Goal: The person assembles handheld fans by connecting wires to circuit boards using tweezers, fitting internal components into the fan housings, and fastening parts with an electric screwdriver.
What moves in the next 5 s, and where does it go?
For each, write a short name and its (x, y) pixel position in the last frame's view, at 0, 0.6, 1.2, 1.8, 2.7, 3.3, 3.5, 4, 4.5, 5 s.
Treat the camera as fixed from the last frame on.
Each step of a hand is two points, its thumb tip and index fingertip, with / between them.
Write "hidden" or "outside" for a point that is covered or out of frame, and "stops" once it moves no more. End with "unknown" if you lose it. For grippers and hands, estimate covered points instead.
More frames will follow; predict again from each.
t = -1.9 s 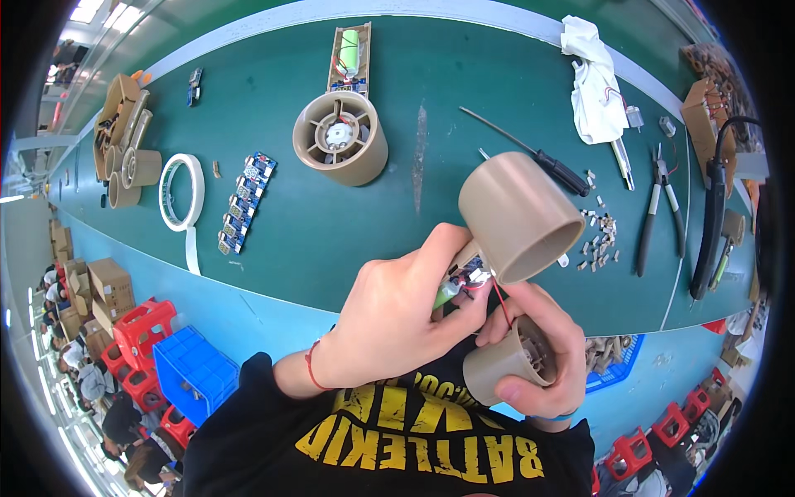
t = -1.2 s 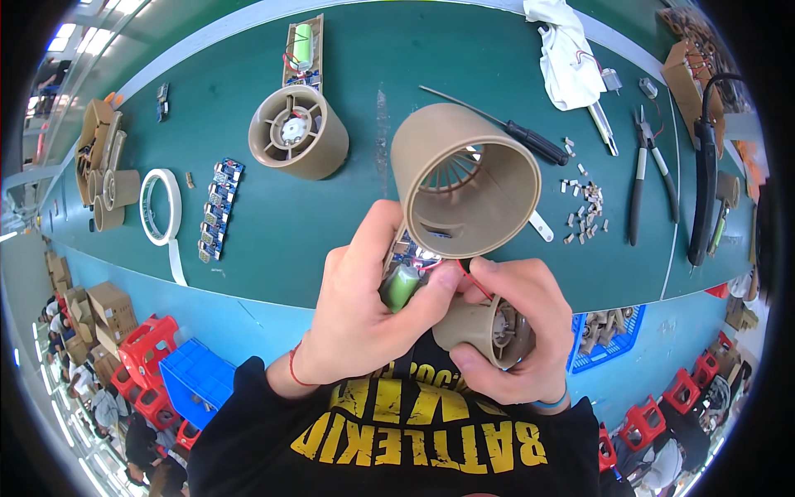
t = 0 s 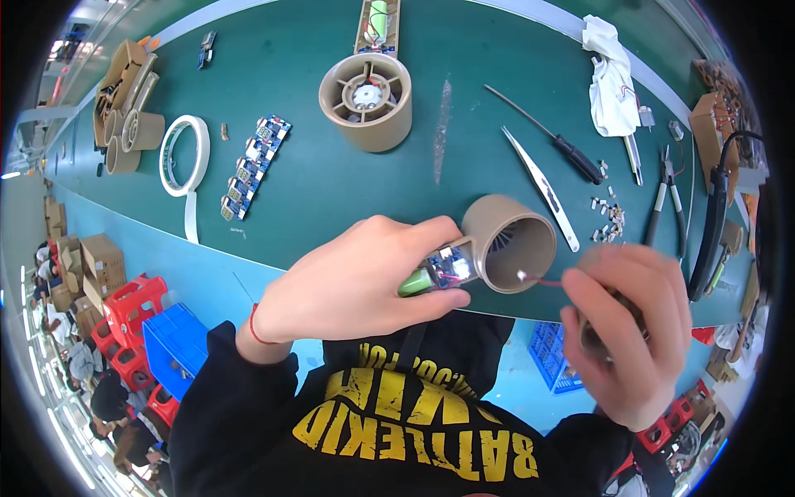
tan fan body with green battery: (478, 255) (467, 295) (466, 278) (495, 280) (509, 317) (474, 369) (443, 346) (451, 271) (471, 298) (477, 314)
round tan motor insert with spokes: (611, 326) (584, 308) (552, 288) (568, 263) (588, 258) (528, 310) (480, 261) (459, 165) (490, 193) (519, 213)
metal tweezers: (543, 189) (543, 189) (543, 189) (543, 189) (543, 189) (543, 189) (543, 189) (578, 180) (536, 294) (532, 309)
left hand: (456, 308)/(452, 257) (490, 259)/(468, 287) (461, 210)/(451, 311) (483, 254)/(472, 310) (539, 280)/(529, 215) (482, 336)/(531, 276) (439, 297)/(496, 236) (412, 174)/(481, 154) (465, 247)/(495, 170) (486, 240)/(522, 192)
right hand: (574, 317)/(574, 284) (526, 293)/(488, 241) (542, 301)/(486, 260) (549, 319)/(551, 245) (562, 316)/(554, 223) (516, 365)/(504, 331) (550, 320)/(570, 211) (589, 217)/(583, 195) (558, 301)/(548, 292) (549, 304)/(544, 298)

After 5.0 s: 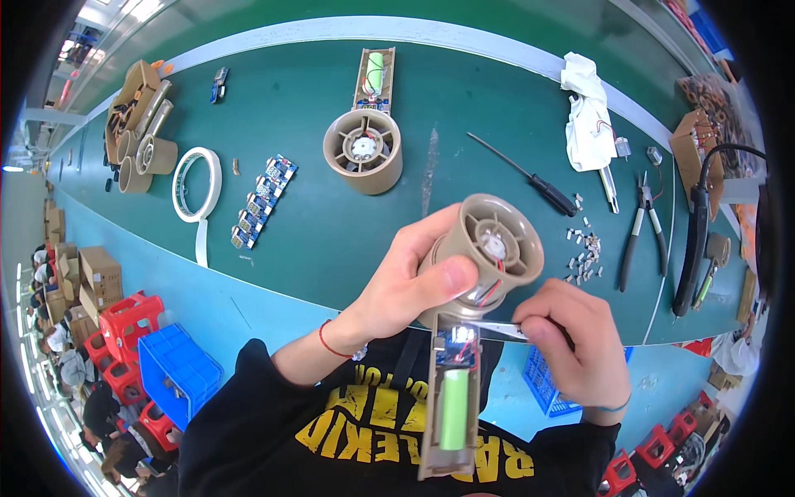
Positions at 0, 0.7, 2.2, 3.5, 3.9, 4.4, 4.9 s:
tan fan body with green battery: (457, 333) (461, 322) (466, 350) (468, 361) (462, 361) (452, 347) (463, 299)
round tan motor insert with spokes: (493, 246) (488, 231) (501, 272) (487, 293) (476, 301) (445, 283) (428, 273)
metal tweezers: (509, 329) (501, 315) (502, 341) (505, 378) (502, 387) (573, 331) (511, 318)
left hand: (461, 270)/(499, 227) (473, 258)/(485, 210) (484, 326)/(509, 226) (487, 330)/(494, 251) (483, 302)/(483, 257) (446, 287)/(454, 266) (449, 336)/(458, 252)
right hand: (525, 325)/(521, 320) (514, 309)/(505, 307) (504, 328)/(494, 328) (508, 373)/(514, 376) (505, 382)/(507, 384) (530, 366)/(535, 346) (501, 314)/(493, 303)

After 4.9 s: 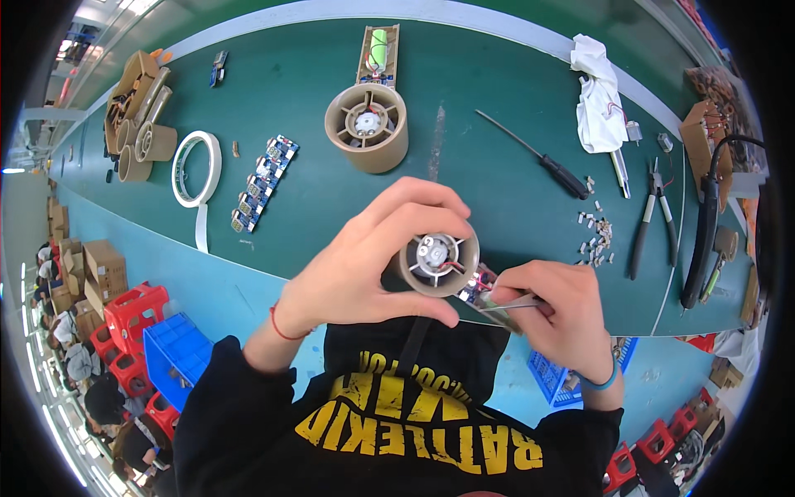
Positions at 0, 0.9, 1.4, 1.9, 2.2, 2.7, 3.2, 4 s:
tan fan body with green battery: (472, 283) (469, 280) (468, 280) (463, 293) (467, 294) (463, 287) (462, 290) (454, 288)
round tan motor insert with spokes: (435, 255) (429, 275) (431, 280) (430, 285) (432, 287) (419, 260) (424, 248) (423, 243)
metal tweezers: (522, 304) (515, 356) (498, 321) (487, 334) (493, 348) (518, 290) (523, 270) (512, 300)
left hand: (457, 322)/(467, 233) (428, 284)/(454, 251) (428, 287)/(456, 253) (424, 293)/(450, 266) (426, 298)/(452, 268) (434, 304)/(461, 249) (428, 294)/(476, 243) (441, 306)/(484, 245)
right hand: (510, 299)/(503, 288) (491, 350)/(511, 316) (476, 313)/(510, 304) (486, 324)/(512, 322) (490, 333)/(511, 319) (494, 315)/(502, 317) (497, 295)/(498, 293) (494, 301)/(478, 277)

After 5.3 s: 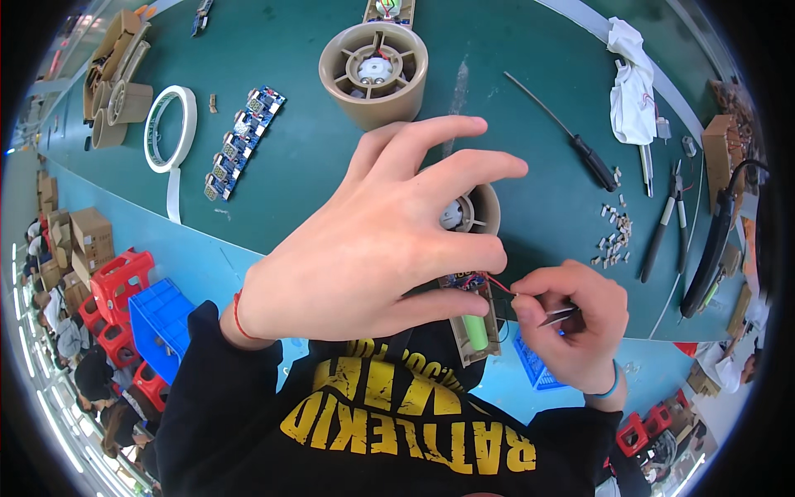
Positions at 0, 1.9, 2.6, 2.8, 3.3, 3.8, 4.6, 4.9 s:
round tan motor insert with spokes: (457, 214) (472, 203) (476, 201) (481, 197) (487, 198) (477, 203) (463, 232) (462, 235)
metal tweezers: (559, 316) (515, 295) (508, 275) (510, 275) (507, 277) (546, 236) (541, 222) (541, 222)
left hand: (457, 312)/(476, 274) (460, 283)/(501, 250) (439, 300)/(523, 242) (439, 295)/(520, 243) (438, 291)/(520, 240) (442, 290)/(505, 261) (452, 306)/(536, 206) (454, 304)/(532, 208)
right hand: (514, 304)/(521, 288) (524, 315)/(528, 305) (514, 292)/(528, 277) (520, 291)/(534, 276) (517, 291)/(526, 272) (536, 263)/(544, 237) (480, 275)/(487, 256) (471, 308)/(484, 260)

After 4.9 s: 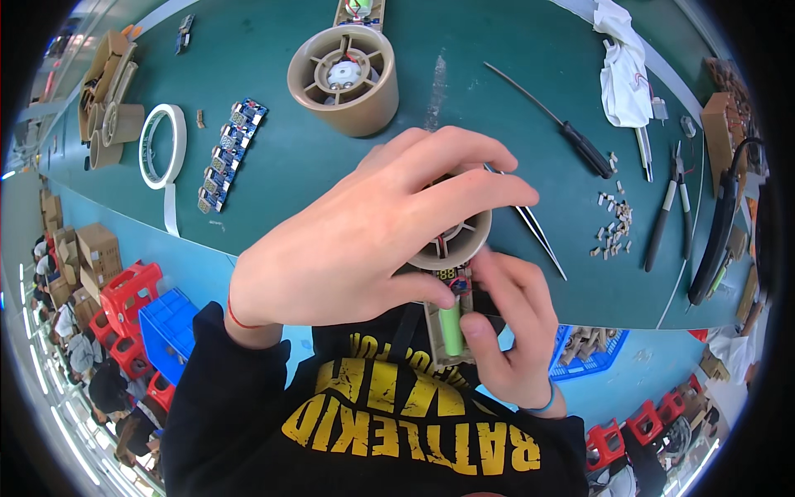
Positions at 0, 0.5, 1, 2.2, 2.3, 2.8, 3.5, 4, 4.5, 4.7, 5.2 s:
tan fan body with green battery: (447, 276) (447, 275) (479, 306) hidden hidden hidden hidden (718, 245) (734, 254) stops
round tan motor insert with spokes: (447, 234) (448, 233) (454, 238) hidden hidden hidden hidden (727, 225) (741, 229) stops
right hand: (465, 306)/(473, 258) (483, 286)/(474, 257) (507, 264)/(440, 308) (668, 455)/(672, 458) (628, 495)/outside unknown

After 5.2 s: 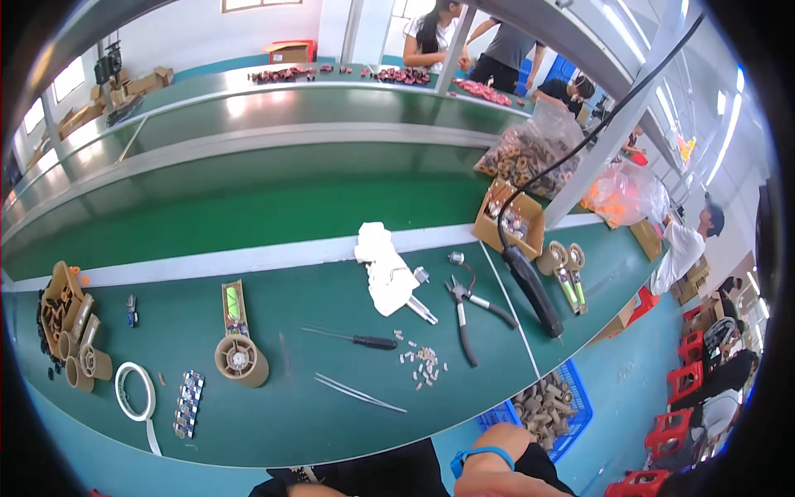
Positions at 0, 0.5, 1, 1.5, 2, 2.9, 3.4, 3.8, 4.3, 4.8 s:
tan fan body with green battery: (560, 273) (560, 273) (560, 273) (560, 273) (560, 273) (560, 273) (558, 273) (617, 285) (623, 426) (627, 440)
round tan motor insert with spokes: (555, 253) (555, 253) (555, 253) (555, 253) (555, 253) (555, 253) (556, 252) (628, 248) hidden hidden
tan fan assembly with motor and green battery: (238, 338) (238, 338) (238, 338) (318, 413) (351, 444) (355, 432) (311, 424) (309, 422) (323, 419) (328, 419)
right hand: outside outside (429, 456)/(449, 447) (374, 396)/(373, 346) (359, 420)/(350, 450) (374, 419)/(369, 451) (551, 281)/(566, 271) (622, 297)/(600, 287) outside/(658, 494) outside

